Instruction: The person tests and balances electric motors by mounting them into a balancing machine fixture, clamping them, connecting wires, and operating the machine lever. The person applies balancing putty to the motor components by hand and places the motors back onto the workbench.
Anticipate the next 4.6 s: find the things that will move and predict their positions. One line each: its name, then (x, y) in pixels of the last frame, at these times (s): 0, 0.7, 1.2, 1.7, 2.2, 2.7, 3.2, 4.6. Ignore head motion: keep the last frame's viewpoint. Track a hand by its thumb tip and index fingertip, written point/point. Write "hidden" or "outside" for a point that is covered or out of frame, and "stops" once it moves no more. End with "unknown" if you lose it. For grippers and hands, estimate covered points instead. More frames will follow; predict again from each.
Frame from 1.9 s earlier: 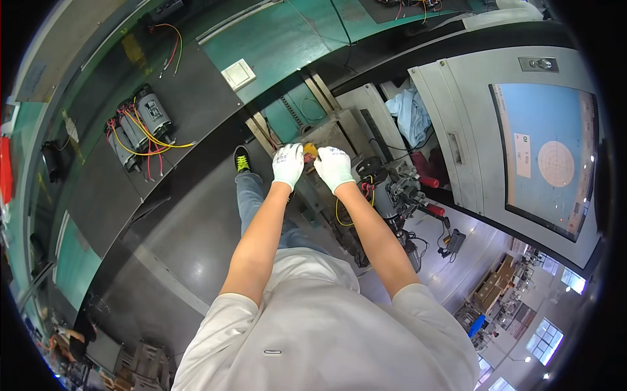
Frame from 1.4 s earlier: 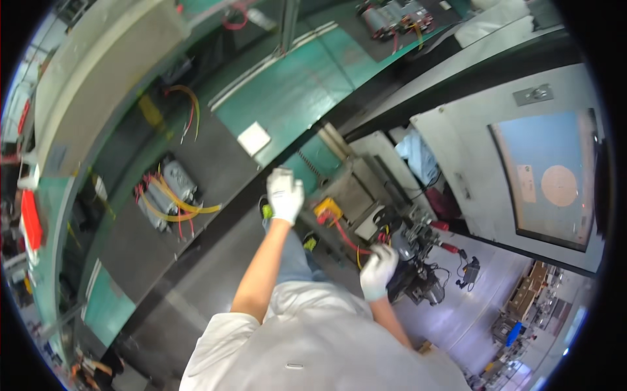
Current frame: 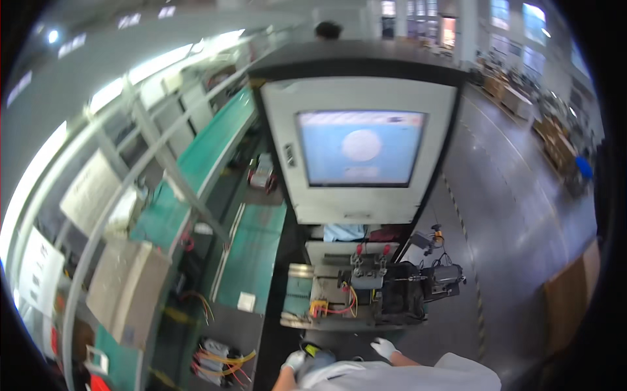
black-handled machine lever: hidden (460, 279) (460, 279) hidden hidden hidden hidden (463, 301)
left hand: (304, 355)/(306, 353) (320, 350)/(319, 349) (290, 347)/(291, 351) (255, 319)/(244, 309) (256, 310)/(241, 299) (257, 312)/(241, 302) (311, 277)/(314, 279) (322, 276)/(326, 274)
right hand: (371, 345)/(375, 339) (402, 381)/(399, 385) (371, 345)/(368, 348) (375, 373)/(371, 376) (388, 360)/(383, 362) (384, 363)/(379, 364) (391, 362)/(387, 363) (468, 300)/(465, 299)

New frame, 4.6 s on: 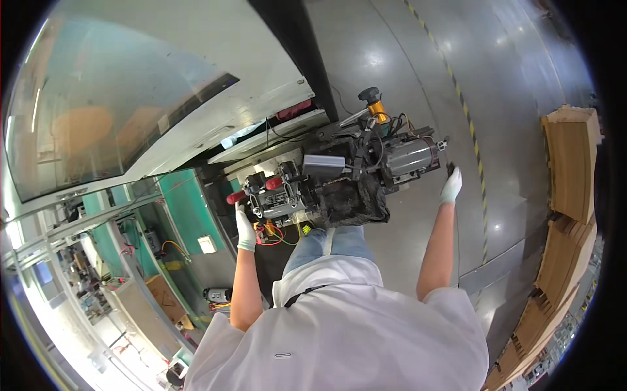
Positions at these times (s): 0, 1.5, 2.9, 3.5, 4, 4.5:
black-handled machine lever: (450, 166) (466, 134) (465, 142) (475, 146) (442, 187) (453, 179)
left hand: (239, 204)/(245, 194) (224, 227)/(232, 225) (223, 221)/(229, 219) (253, 193)/(263, 196) (254, 198)/(261, 189) (243, 194)/(253, 187)
right hand: (457, 166)/(452, 160) (492, 131)/(483, 137) (491, 141)/(480, 140) (492, 143)/(486, 134) (450, 186)/(444, 177) (460, 178)/(456, 171)

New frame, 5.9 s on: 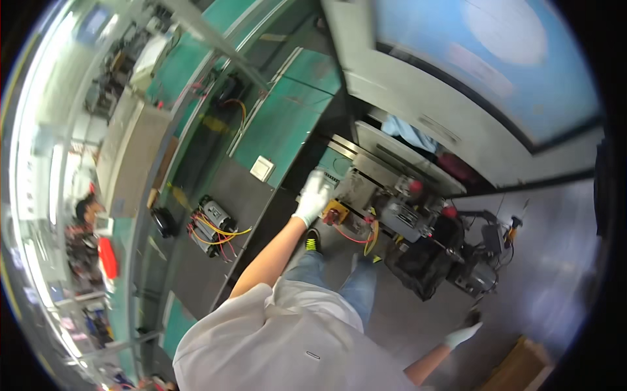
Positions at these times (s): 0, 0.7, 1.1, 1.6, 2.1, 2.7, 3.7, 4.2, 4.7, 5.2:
left hand: (326, 187)/(320, 170) (266, 241)/(271, 241) (234, 288)/(236, 287) (212, 237)/(209, 247) (210, 245)/(210, 248) (219, 234)/(221, 235) (222, 232)/(229, 233) (226, 219)/(233, 215) (229, 257)/(233, 256) (233, 193)/(232, 200)
right hand: (480, 322)/(481, 313) (400, 230)/(411, 218) (410, 222)/(418, 206) (407, 223)/(412, 208) (412, 226)/(423, 213) (238, 219)/(245, 218) (237, 234)/(239, 239) (241, 228)/(245, 230) (304, 222)/(307, 225) (347, 268)/(348, 267)

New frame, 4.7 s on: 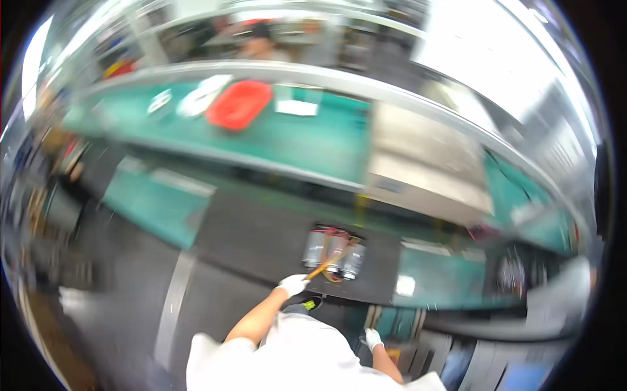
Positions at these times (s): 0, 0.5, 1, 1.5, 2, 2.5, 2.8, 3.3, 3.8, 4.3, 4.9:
left hand: (309, 281)/(308, 279) (382, 269)/(372, 266) (380, 293)/(389, 286) (392, 348)/(383, 344) (395, 355)/(387, 353) (395, 360)/(387, 354) (392, 369)/(389, 365) (426, 372)/(430, 362) (424, 373)/(426, 369) stops
right hand: (366, 328)/(362, 329) (341, 372)/(337, 370) (346, 384)/(346, 383) (390, 360)/(391, 362) (394, 359)/(397, 358) (411, 357)/(414, 351) (401, 368)/(399, 367) outside/(455, 389) outside outside outside

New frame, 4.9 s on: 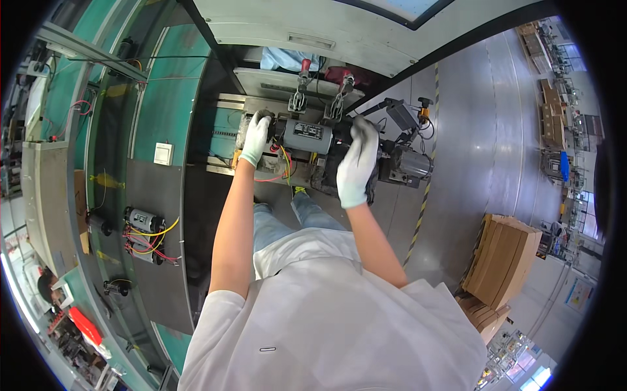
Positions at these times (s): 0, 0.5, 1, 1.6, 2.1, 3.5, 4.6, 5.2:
grey cylindrical motor with red and yellow wires: (307, 136) (318, 136) (316, 148) (101, 127) hidden hidden (112, 95) (112, 95)
grey cylindrical motor with red and yellow wires: (144, 221) (144, 221) (144, 221) (144, 221) (144, 221) (157, 196) (309, 135) (312, 137)
toggle clamp with red handle: (306, 66) (306, 66) (306, 66) (306, 66) (306, 66) (306, 66) (306, 66) (302, 96)
toggle clamp with red handle: (349, 78) (349, 78) (349, 78) (349, 78) (349, 78) (349, 78) (349, 78) (346, 107)
left hand: (269, 118)/(271, 114) (309, 143)/(315, 123) (307, 160)/(314, 135) (126, 131)/(114, 127) (122, 172)/(116, 169) (144, 200)/(139, 195) (277, 105)/(265, 103) (292, 91)/(293, 88)
right hand: (358, 130)/(357, 119) (346, 144)/(346, 147) (332, 153)/(331, 154) (225, 184)/(225, 183) (177, 189)/(181, 191) (191, 185)/(192, 193) (352, 134)/(352, 137) (359, 102)/(342, 103)

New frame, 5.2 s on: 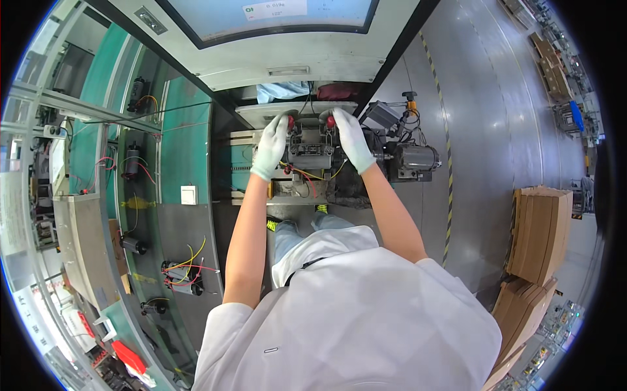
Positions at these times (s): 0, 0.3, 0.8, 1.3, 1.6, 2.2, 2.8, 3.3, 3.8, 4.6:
left hand: (281, 119)/(284, 116) (299, 189)/(300, 185) (263, 208)/(268, 210) (236, 229)/(237, 230) (255, 233)/(256, 234) (234, 204)/(238, 198) (236, 196)/(241, 195) (233, 200)/(238, 195) (234, 197)/(239, 190) (235, 202)/(238, 195)
right hand: (343, 113)/(329, 118) (361, 167)/(352, 168) (338, 185)/(336, 178) (303, 196)/(307, 190) (291, 207)/(286, 192) (258, 208)/(262, 208) (256, 201)/(260, 202) (258, 199)/(257, 199) (255, 202)/(254, 202) (252, 200)/(250, 199)

